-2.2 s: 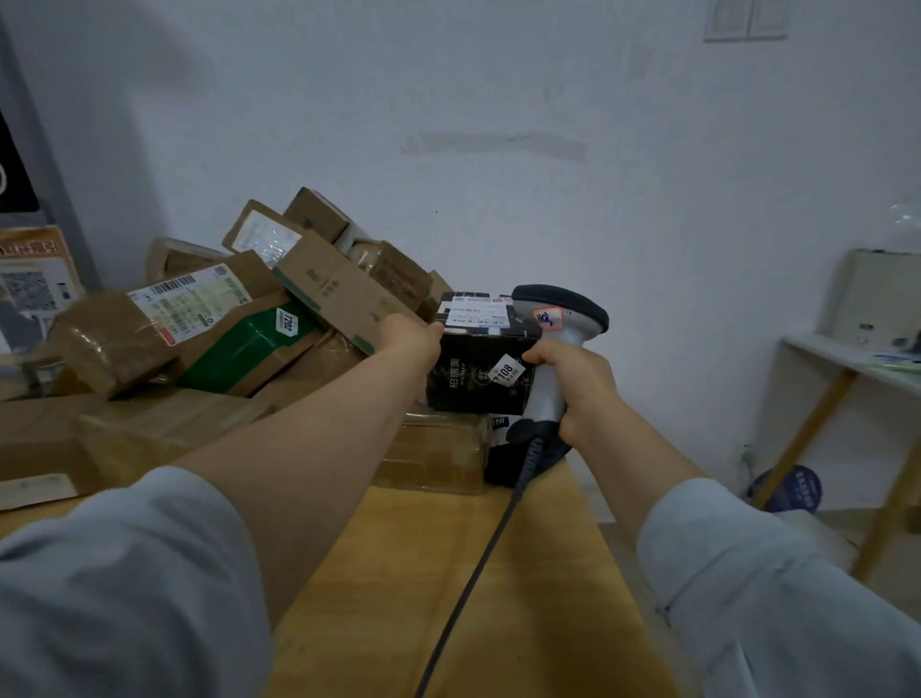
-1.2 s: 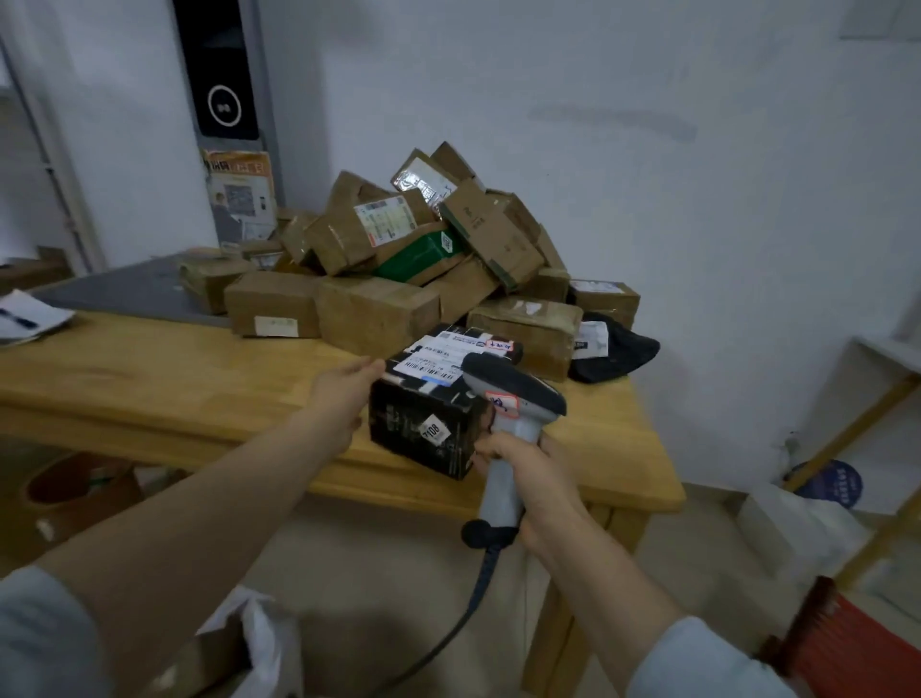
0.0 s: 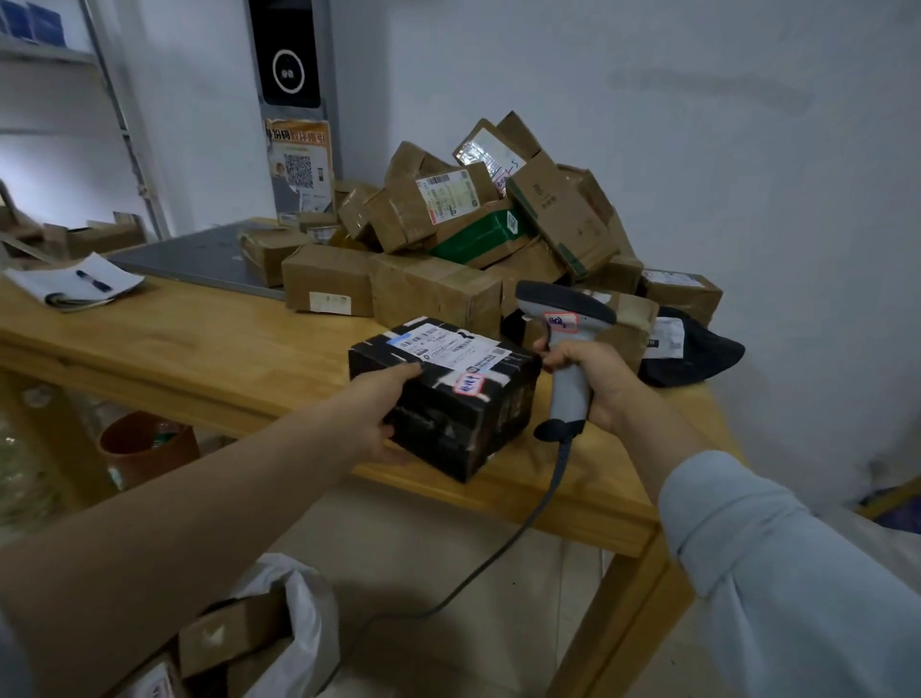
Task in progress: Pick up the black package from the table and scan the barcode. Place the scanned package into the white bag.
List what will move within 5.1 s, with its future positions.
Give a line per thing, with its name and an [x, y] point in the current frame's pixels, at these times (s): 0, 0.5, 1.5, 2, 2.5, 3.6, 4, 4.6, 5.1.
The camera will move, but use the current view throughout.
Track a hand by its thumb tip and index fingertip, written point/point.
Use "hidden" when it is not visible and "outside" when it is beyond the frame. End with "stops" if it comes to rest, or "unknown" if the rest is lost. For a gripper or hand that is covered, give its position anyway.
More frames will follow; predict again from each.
gray barcode scanner: [567, 350] [509, 372] [377, 411] [364, 411] [295, 488] [141, 664] [113, 671] [186, 613] [264, 533]
black package with white label: [445, 393] [387, 359] [225, 319] [218, 322] [167, 483] [127, 657] [110, 659] [124, 651] [155, 595]
large white bag: [237, 633] [237, 633] [237, 633] [237, 633] [237, 633] outside [135, 678] outside [245, 574]
left hand: [425, 374]/[403, 389] [355, 378]/[347, 386] [195, 360]/[159, 325] [184, 366]/[153, 332] [96, 499]/[96, 532] [33, 635]/[10, 628] outside [43, 627]/[5, 596] [201, 508]/[180, 452]
right hand: [544, 365]/[537, 349] [479, 391]/[482, 374] [330, 431]/[345, 426] [315, 433]/[329, 427] [231, 506]/[256, 505] outside/[131, 652] outside/[116, 641] [121, 640]/[178, 627] [223, 534]/[230, 541]

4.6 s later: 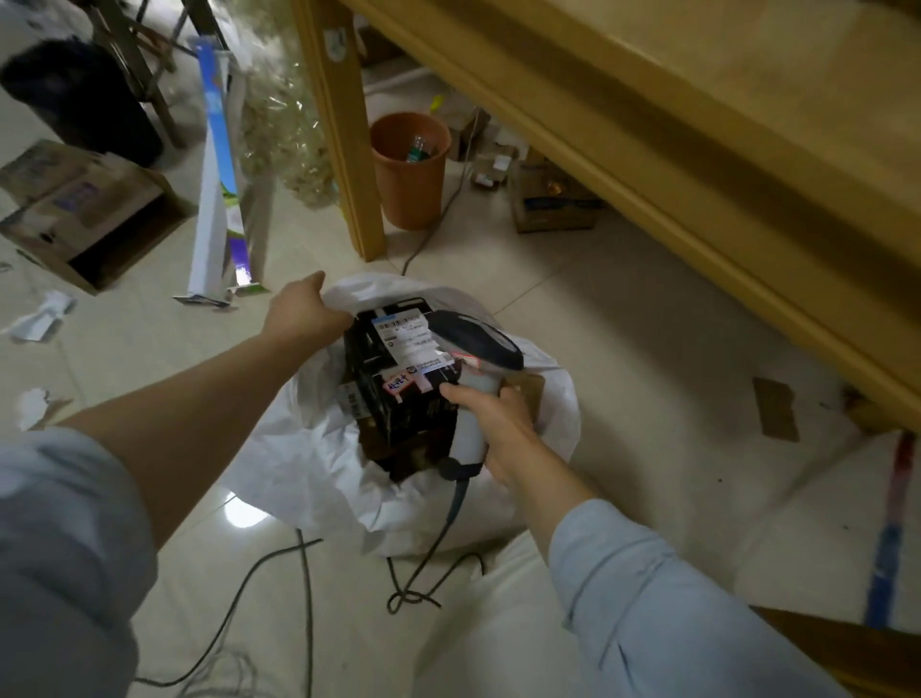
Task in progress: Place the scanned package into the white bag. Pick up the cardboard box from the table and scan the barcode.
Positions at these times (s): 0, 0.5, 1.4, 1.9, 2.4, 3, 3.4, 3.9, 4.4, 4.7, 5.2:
gray barcode scanner: [475, 379] [740, 395] hidden outside outside outside outside outside hidden hidden hidden
large white bag: [403, 425] [476, 346] stops
left hand: [345, 317]/[316, 268] [588, 281]/[580, 167] outside outside outside outside outside outside unknown
right hand: [422, 380]/[456, 382] [682, 364]/[665, 373] unknown

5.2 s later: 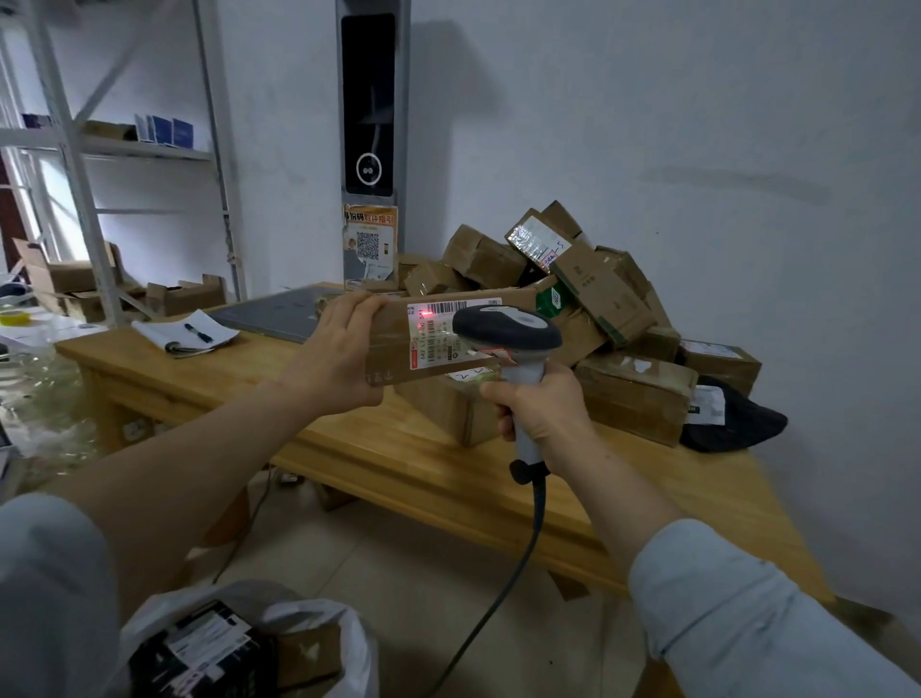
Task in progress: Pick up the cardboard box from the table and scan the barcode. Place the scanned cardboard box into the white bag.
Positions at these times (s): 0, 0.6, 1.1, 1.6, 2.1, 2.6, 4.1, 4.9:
gray barcode scanner: [520, 374] [538, 373] [433, 441] [321, 516] [263, 523] [256, 533] [224, 583] outside
long cardboard box with red-marked label: [449, 335] [412, 357] [301, 456] [228, 568] [202, 582] [197, 594] [182, 653] outside
large white bag: [252, 645] [252, 645] [252, 645] outside outside outside outside outside
left hand: [383, 393]/[379, 297] [334, 421]/[324, 320] [210, 568]/[187, 459] outside outside outside outside outside
right hand: [485, 387]/[495, 387] [500, 361]/[527, 367] [373, 450]/[406, 433] [273, 540]/[312, 511] [223, 558]/[252, 529] [201, 574]/[248, 545] [194, 630]/[235, 586] outside

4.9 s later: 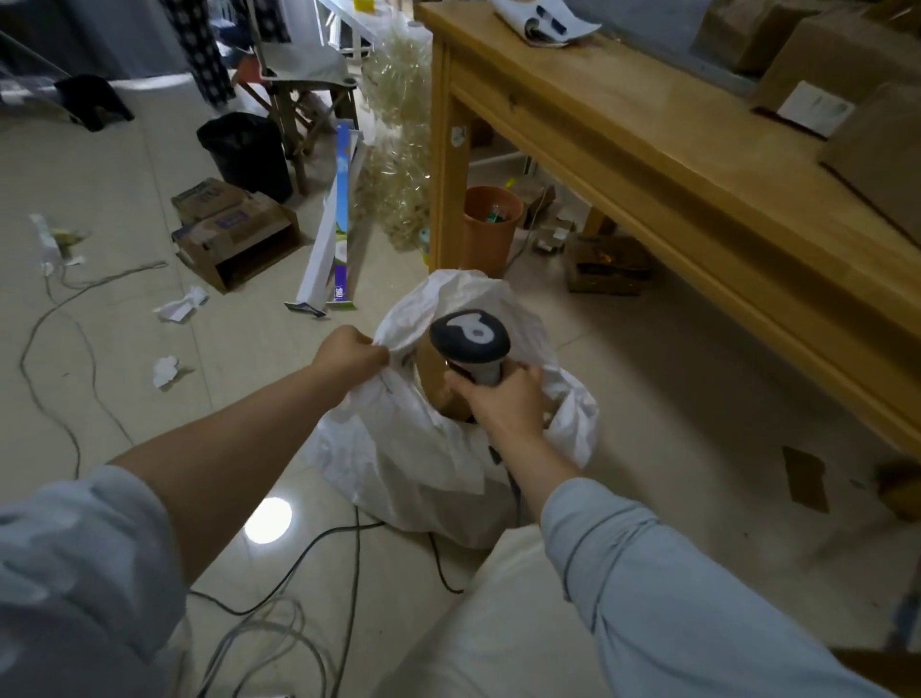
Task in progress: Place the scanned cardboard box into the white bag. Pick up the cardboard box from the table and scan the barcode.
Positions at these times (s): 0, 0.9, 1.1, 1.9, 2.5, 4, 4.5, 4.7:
gray barcode scanner: [475, 355] [571, 397] [674, 389] outside outside outside [839, 322] [743, 364]
long cardboard box with red-marked label: [439, 374] [424, 406] stops
taped cardboard box with 070 label: [881, 155] [881, 155] [881, 155] [892, 213] [880, 248] [767, 133] [577, 232] [562, 265]
large white bag: [449, 417] [456, 440] [491, 465] stops
left hand: [383, 353]/[379, 356] [431, 367]/[392, 349] [522, 336]/[494, 313] outside outside [844, 211]/[728, 130] [597, 280]/[572, 274] [569, 303]/[559, 318]
right hand: [448, 372]/[480, 362] [536, 367]/[543, 401] [642, 351]/[638, 388] outside outside outside [765, 297]/[768, 313] [703, 308]/[682, 346]

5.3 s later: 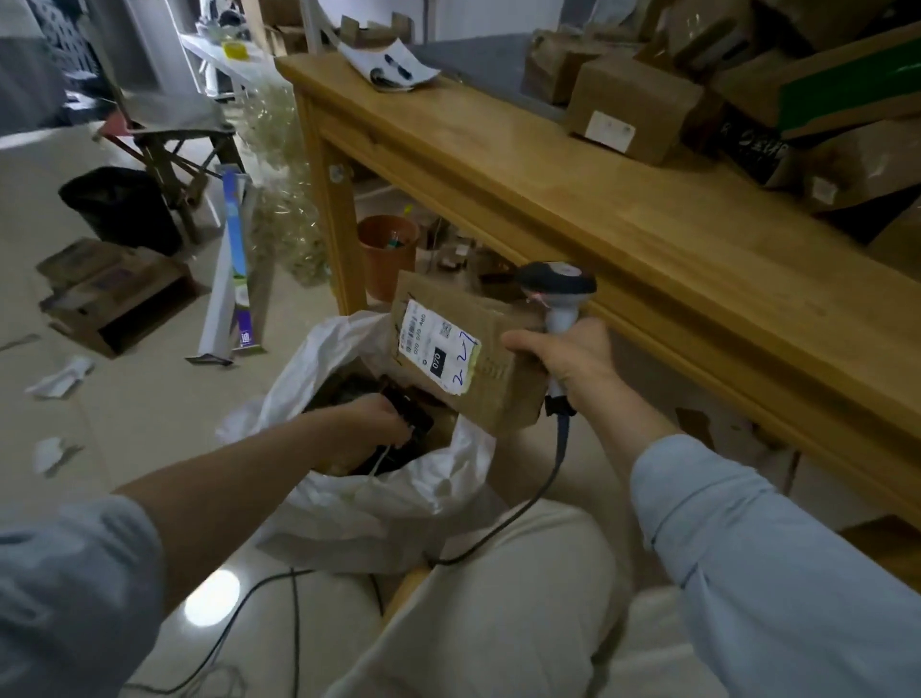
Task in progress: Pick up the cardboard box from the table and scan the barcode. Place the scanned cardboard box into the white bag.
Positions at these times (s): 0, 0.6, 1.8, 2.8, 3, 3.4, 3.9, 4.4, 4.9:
gray barcode scanner: [558, 317] [479, 346] [397, 402] [500, 419] [489, 426] [493, 360] [503, 394] [558, 307] [812, 91]
taped cardboard box with 070 label: [463, 353] [453, 400] [395, 437] [409, 433] [414, 434] [407, 393] [421, 420] [435, 413] [435, 413]
large white bag: [367, 446] [364, 427] [334, 437] [352, 441] [348, 441] [364, 435] [369, 451] [434, 361] [434, 361]
left hand: [402, 439]/[403, 443] [396, 486]/[405, 480] [374, 471]/[393, 463] [406, 432]/[395, 419] [426, 440]/[398, 400] [404, 419]/[384, 405] [395, 403]/[406, 388] [455, 308]/[454, 287] [602, 117]/[593, 95]
right hand: [499, 333]/[533, 329] [472, 397]/[478, 365] [413, 426]/[404, 392] [477, 433]/[481, 433] [470, 439]/[476, 442] [468, 375]/[481, 371] [477, 405]/[494, 402] [525, 293]/[523, 315] [752, 98]/[757, 89]

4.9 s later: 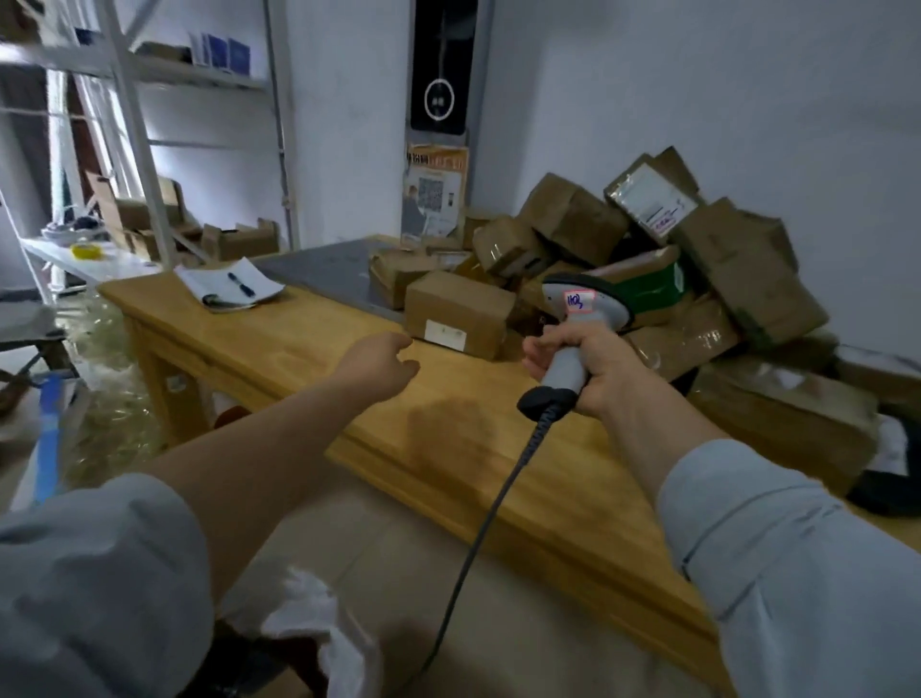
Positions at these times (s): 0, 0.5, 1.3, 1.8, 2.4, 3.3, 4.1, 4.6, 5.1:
gray barcode scanner: [576, 338] [529, 313] [546, 343] [565, 351] [586, 420] [544, 471] [475, 490] [328, 620] [327, 606]
small cardboard box with white sticker: [459, 314] [458, 316] [482, 327] [473, 358] [426, 364] [390, 360] [312, 380] outside outside
left hand: [416, 355]/[408, 331] [419, 289]/[397, 277] [473, 333]/[466, 302] [523, 343]/[479, 321] [493, 307]/[435, 312] [369, 332]/[338, 313] [284, 345]/[249, 322] [123, 639]/[73, 612] [175, 675]/[168, 649]
right hand: [532, 344]/[534, 335] [503, 318]/[503, 304] [517, 350]/[518, 337] [536, 361]/[536, 347] [544, 433]/[546, 404] [495, 489]/[514, 482] [421, 518]/[445, 517] [282, 655]/[297, 657] [284, 636]/[296, 639]

